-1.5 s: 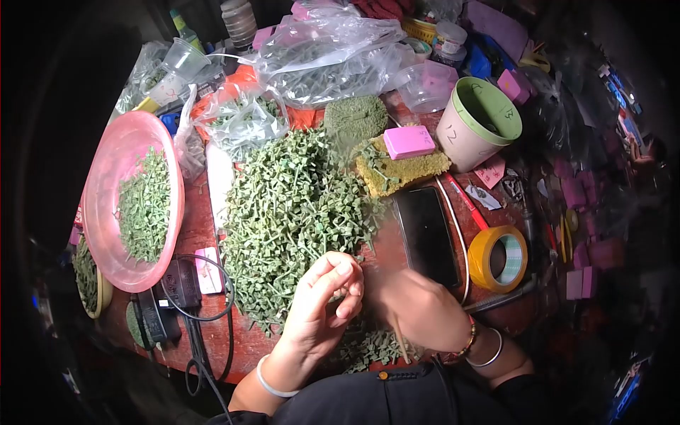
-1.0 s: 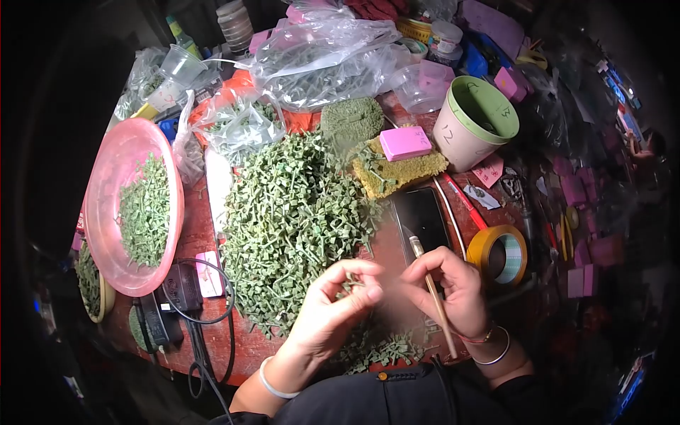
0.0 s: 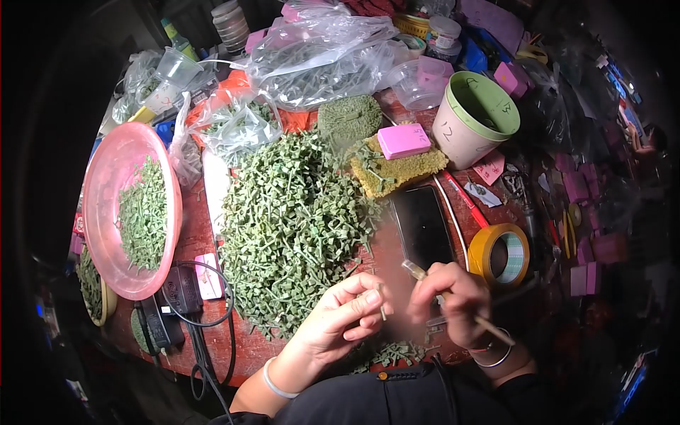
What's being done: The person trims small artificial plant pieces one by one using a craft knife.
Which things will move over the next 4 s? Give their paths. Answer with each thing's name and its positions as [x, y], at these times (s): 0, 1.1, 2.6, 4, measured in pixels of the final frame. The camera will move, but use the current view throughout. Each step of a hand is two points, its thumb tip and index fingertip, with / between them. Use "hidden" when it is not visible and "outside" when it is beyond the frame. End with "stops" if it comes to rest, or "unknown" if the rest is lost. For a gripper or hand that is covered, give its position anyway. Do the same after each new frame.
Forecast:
wooden-handled craft knife: [452, 300] [467, 292] [398, 301] [405, 303]
left hand: [372, 294]/[379, 289] [383, 299]/[385, 289] [359, 285]/[362, 285] [342, 290]/[355, 273]
right hand: [444, 306]/[418, 293] [421, 292]/[419, 279] [400, 298]/[394, 285] [404, 303]/[403, 296]

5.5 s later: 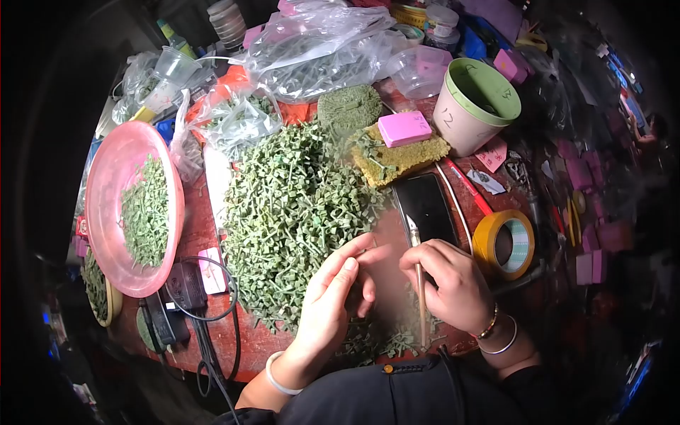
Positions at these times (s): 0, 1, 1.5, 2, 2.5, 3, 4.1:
wooden-handled craft knife: [420, 278] [405, 293] [401, 285] [423, 288] [459, 293] [474, 274] [455, 315]
left hand: [355, 261]/[368, 235] [339, 265]/[339, 253] [332, 262]/[330, 251] [384, 283]/[383, 269] [375, 284]/[380, 263] [381, 285]/[388, 263] [378, 277]/[384, 267]
right hand: [412, 270]/[414, 264] [403, 276]/[401, 271] [402, 278]/[397, 275] [405, 287]/[414, 278] [422, 286]/[417, 268] [438, 271]/[435, 262] [424, 298]/[420, 288]

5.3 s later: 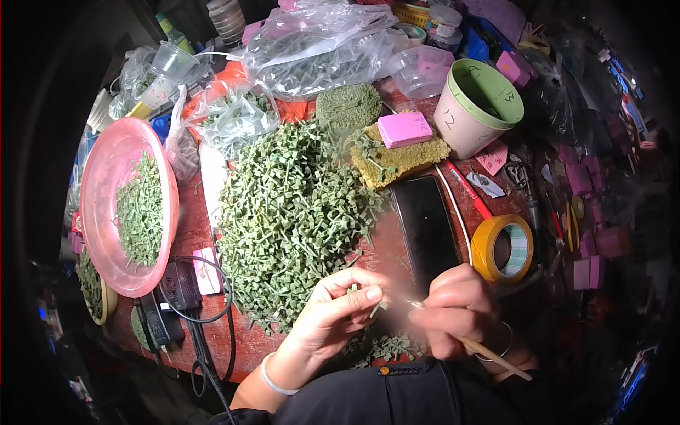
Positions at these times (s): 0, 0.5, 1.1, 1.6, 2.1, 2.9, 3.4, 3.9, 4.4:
wooden-handled craft knife: [459, 336] [455, 338] [458, 327] [463, 318] [465, 302] [428, 289] [471, 273] [476, 268] hidden
small green plastic plant sprig: [378, 304] [382, 303] [380, 301] [381, 296] [376, 281] [374, 293] [372, 292] [350, 271] hidden
left hand: [370, 294]/[380, 282] [375, 294]/[383, 282] [374, 290]/[383, 276] [373, 284]/[381, 274] [370, 280]/[380, 268] [384, 301]/[383, 285] [377, 299]/[378, 284] [355, 274]/[350, 261] [319, 259]/[326, 256]
right hand: [420, 319]/[413, 313] [416, 326]/[410, 313] [422, 310]/[416, 304] [426, 301]/[425, 293] [419, 296]/[418, 284] [400, 288]/[403, 264] [441, 282]/[421, 279] [432, 264]/[424, 261] [386, 296]/[373, 283]

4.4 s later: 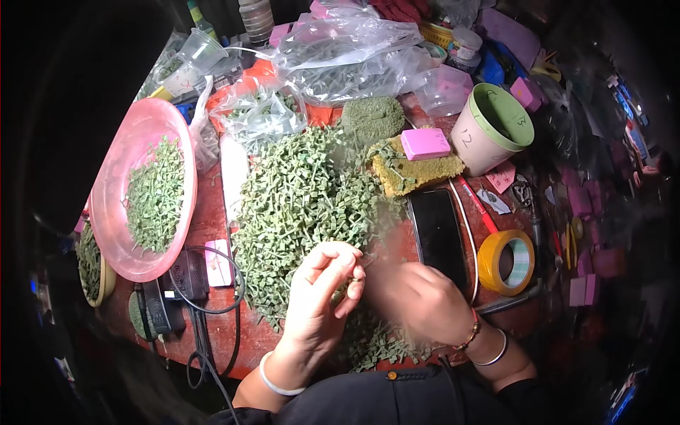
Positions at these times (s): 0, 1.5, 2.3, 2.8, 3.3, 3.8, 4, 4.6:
wooden-handled craft knife: hidden [448, 276] [477, 305] [455, 324] [436, 340] [437, 341] [469, 321] [467, 315]
left hand: [346, 256]/[352, 254] [400, 293]/[397, 277] [393, 290]/[398, 271] [387, 290]/[394, 272] [384, 289]/[392, 270] [383, 292]/[394, 270] [385, 290]/[393, 272] [389, 298]/[398, 279]
right hand: [400, 298]/[390, 284] [425, 278]/[432, 264] [422, 300]/[431, 281] [415, 304]/[422, 284] [413, 310]/[406, 293] [413, 314]/[403, 299] [426, 304]/[429, 285] [415, 303]/[424, 286]

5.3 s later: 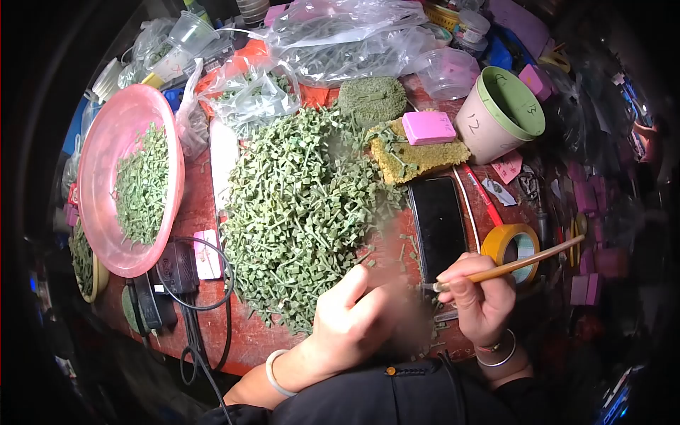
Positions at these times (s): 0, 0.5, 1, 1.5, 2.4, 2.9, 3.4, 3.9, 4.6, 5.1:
wooden-handled craft knife: [494, 272] [452, 306] [495, 289] [495, 283] [491, 303] [412, 321] [409, 297] [419, 294] [485, 290] [476, 297]
small green plastic plant sprig: hidden [395, 292] [404, 293] [401, 292] [394, 284] [358, 257] hidden hidden hidden hidden
left hand: [383, 301]/[399, 283] [403, 305]/[400, 298] [391, 282]/[403, 268] [392, 284]/[405, 267] [393, 288]/[397, 276] [346, 260]/[359, 250] [316, 244]/[342, 278] [375, 268]/[372, 270] [389, 287]/[397, 256] [380, 282]/[396, 259]
right hand: [443, 284]/[444, 281] [419, 294]/[420, 279] [448, 285]/[444, 268] [456, 284]/[447, 272] [443, 302]/[442, 285] [397, 310]/[397, 293] [401, 292]/[400, 280] [402, 302]/[408, 290] [469, 298]/[446, 259] [433, 288]/[431, 276]

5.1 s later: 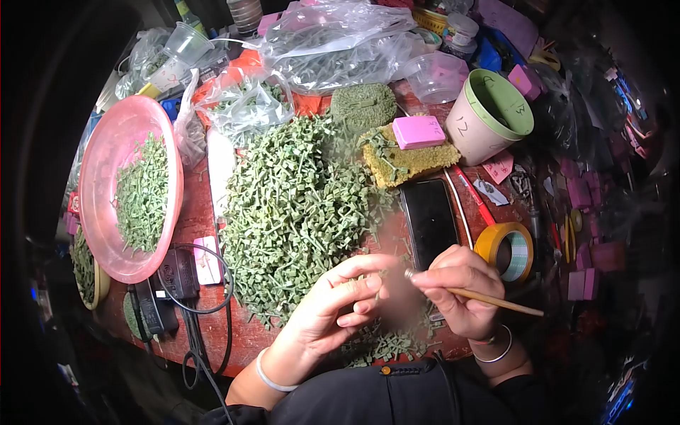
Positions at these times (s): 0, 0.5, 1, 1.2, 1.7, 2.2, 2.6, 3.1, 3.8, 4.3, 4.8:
wooden-handled craft knife: [465, 293] [481, 280] [471, 313] [468, 316] [477, 308] [485, 302] [391, 311] [402, 298] [429, 296] [444, 285] [470, 301]
small green plastic plant sprig: [382, 287] [386, 300] [391, 293] [393, 295] [371, 287] [375, 279] [356, 261] hidden hidden hidden hidden
left hand: [373, 282]/[388, 260] [386, 289]/[394, 266] [387, 287]/[398, 266] [392, 289]/[400, 268] [392, 294]/[395, 269] [386, 287]/[385, 256] [339, 257]/[344, 260] [343, 256]/[348, 257] [368, 267]/[372, 265] [380, 289]/[381, 269] [379, 281]/[386, 261]
right hand: [423, 286]/[421, 275] [454, 280]/[446, 264] [440, 304]/[434, 291] [440, 304]/[432, 294] [437, 295]/[434, 288] [441, 291]/[439, 279] [385, 307]/[382, 295] [399, 289]/[394, 278] [417, 291]/[430, 285] [432, 298]/[445, 277] [431, 295]/[438, 281]

